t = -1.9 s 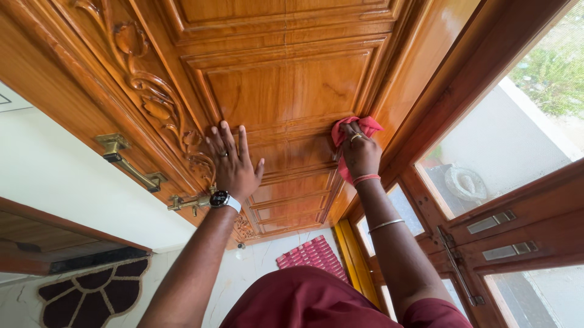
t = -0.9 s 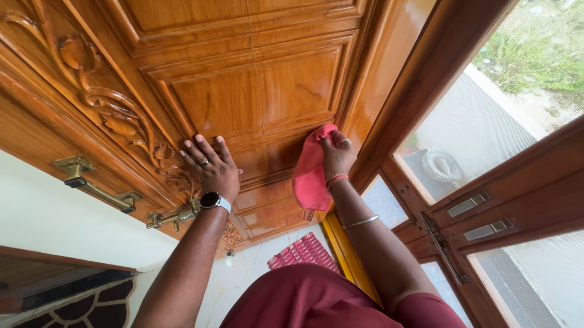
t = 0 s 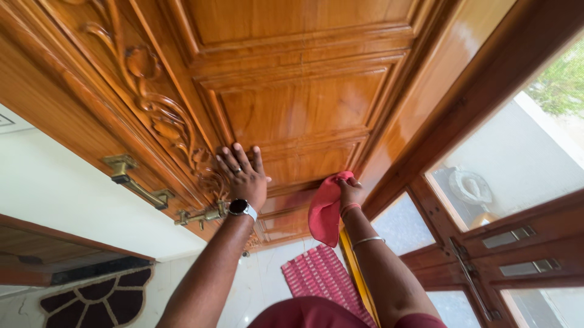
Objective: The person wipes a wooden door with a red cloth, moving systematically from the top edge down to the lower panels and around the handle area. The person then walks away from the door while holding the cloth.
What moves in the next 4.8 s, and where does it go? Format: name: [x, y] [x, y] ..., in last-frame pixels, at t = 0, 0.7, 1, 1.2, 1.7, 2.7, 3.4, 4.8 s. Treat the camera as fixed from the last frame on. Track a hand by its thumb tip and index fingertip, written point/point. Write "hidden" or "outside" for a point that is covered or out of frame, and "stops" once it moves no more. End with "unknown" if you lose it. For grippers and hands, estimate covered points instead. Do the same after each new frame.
red cloth: [327, 206] [280, 211] [333, 190] [300, 196] [283, 212] [251, 205] [253, 195] [359, 183]
left hand: [270, 177]/[256, 146] [247, 176]/[255, 151] [238, 184]/[253, 155] [237, 186]/[253, 159] [203, 237]/[191, 202] [217, 240]/[204, 213] [232, 224]/[227, 199] [263, 211]/[246, 176]
right hand: [339, 175]/[340, 171] [312, 184]/[313, 186] [336, 178]/[345, 169] [295, 187]/[306, 179] [300, 185]/[301, 184] [254, 181]/[256, 179] [256, 195]/[251, 190] [365, 162]/[366, 147]

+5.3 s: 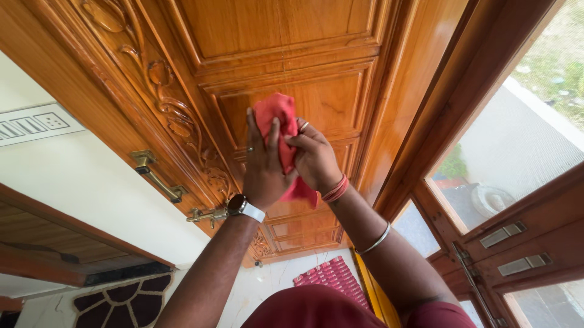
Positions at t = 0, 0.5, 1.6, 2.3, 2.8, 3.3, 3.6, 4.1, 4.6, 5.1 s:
red cloth: [282, 138] [195, 87] [222, 51] [190, 4] [235, 128] [201, 38] [230, 120] [190, 58] [225, 132] [155, 67]
left hand: [299, 159]/[273, 122] [193, 84]/[176, 54] [248, 74]/[235, 16] [203, 1]/outside [225, 115]/[226, 95] [206, 12]/outside [241, 113]/[233, 77] [166, 16]/outside [221, 119]/[208, 85] [95, 3]/outside
right hand: [294, 134]/[285, 118] [321, 52]/[315, 39] [315, 29]/outside [315, 27]/outside [315, 29]/outside [316, 29]/outside [317, 29]/outside [313, 30]/outside [243, 60]/[230, 31] [224, 67]/[208, 38]

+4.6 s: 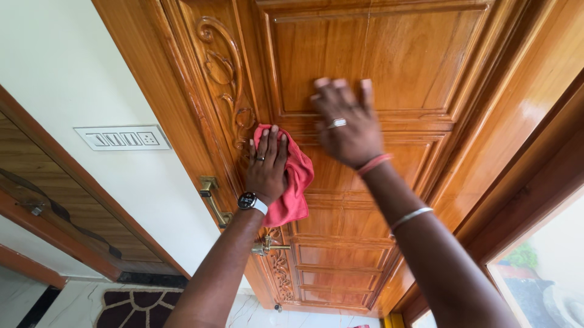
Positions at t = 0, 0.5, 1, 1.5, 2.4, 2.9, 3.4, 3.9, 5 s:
red cloth: [287, 177] [246, 115] [251, 137] [239, 110] [226, 95] [250, 176] [241, 96] [258, 164] [268, 156]
left hand: [286, 164]/[283, 134] [216, 63]/[212, 29] [243, 111]/[219, 87] [222, 79]/[229, 53] [193, 68]/[195, 32] [227, 162]/[229, 142] [211, 68]/[219, 40] [242, 143]/[252, 126] [264, 128]/[261, 116]
right hand: [321, 121]/[316, 96] [303, 123]/[296, 99] [304, 124]/[298, 101] [305, 123]/[298, 101] [305, 122]/[297, 101] [305, 124]/[299, 104] stops

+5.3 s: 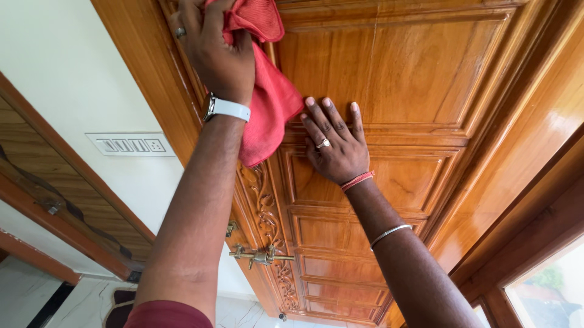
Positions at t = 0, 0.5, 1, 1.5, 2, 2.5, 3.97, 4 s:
red cloth: [262, 80] [282, 170] [261, 69] [278, 83] [243, 84] [296, 77] [249, 92] [249, 95]
left hand: [244, 25]/outside [264, 152]/[268, 137] [231, 20]/outside [291, 18]/outside [239, 30]/[236, 6] [318, 24]/outside [251, 36]/[250, 10] [251, 38]/[250, 14]

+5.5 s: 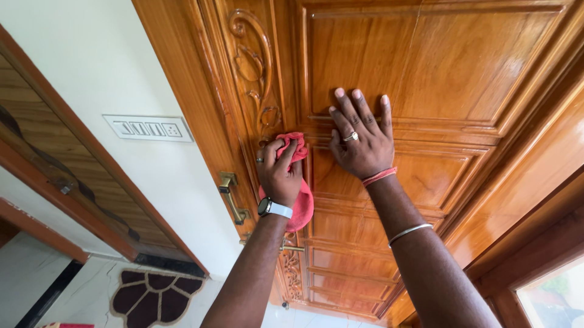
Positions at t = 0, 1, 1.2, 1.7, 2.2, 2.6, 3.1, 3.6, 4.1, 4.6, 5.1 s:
red cloth: [292, 182] [302, 190] [309, 180] [298, 213] [303, 192] [300, 214] [304, 196] [298, 221] [304, 203] [301, 237] [348, 258]
left hand: [296, 154]/[297, 139] [295, 158]/[295, 144] [296, 142]/[296, 125] [297, 191]/[301, 178] [298, 167]/[301, 151] [298, 194]/[299, 179] [297, 180]/[303, 170] [297, 203]/[304, 195] [299, 184]/[303, 175] [302, 215]/[306, 208] [347, 247]/[355, 233]
right hand: [340, 127]/[334, 107] [342, 127]/[336, 108] [342, 128]/[336, 110] [342, 128]/[334, 111] [345, 129]/[335, 110] [345, 130]/[335, 112] [345, 129]/[335, 110] [342, 132]/[338, 113] [356, 193]/[357, 173] [355, 200]/[355, 178] [341, 270]/[354, 241]

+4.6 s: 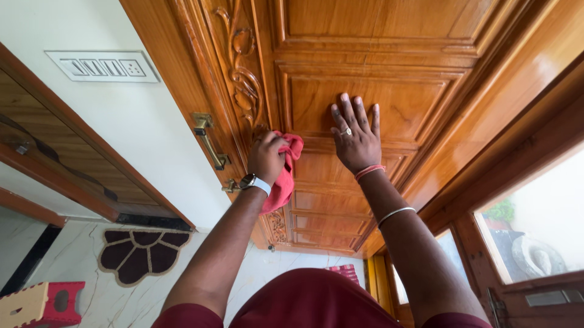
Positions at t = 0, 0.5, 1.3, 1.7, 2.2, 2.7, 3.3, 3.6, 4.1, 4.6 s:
red cloth: [283, 171] [329, 185] [394, 215] [406, 188] [381, 165] [375, 166] [326, 193] [442, 152] [447, 103] [431, 118]
left hand: [283, 151]/[286, 142] [327, 173]/[335, 162] [351, 89]/[371, 63] stops
right hand: [335, 130]/[335, 106] [322, 198]/[334, 168] [391, 200]/[404, 201] [409, 180]/[429, 167] [383, 154]/[391, 141] [384, 158]/[385, 146] [331, 182]/[339, 167] [458, 145]/[488, 135] [403, 107]/[427, 83] [422, 121]/[434, 106]

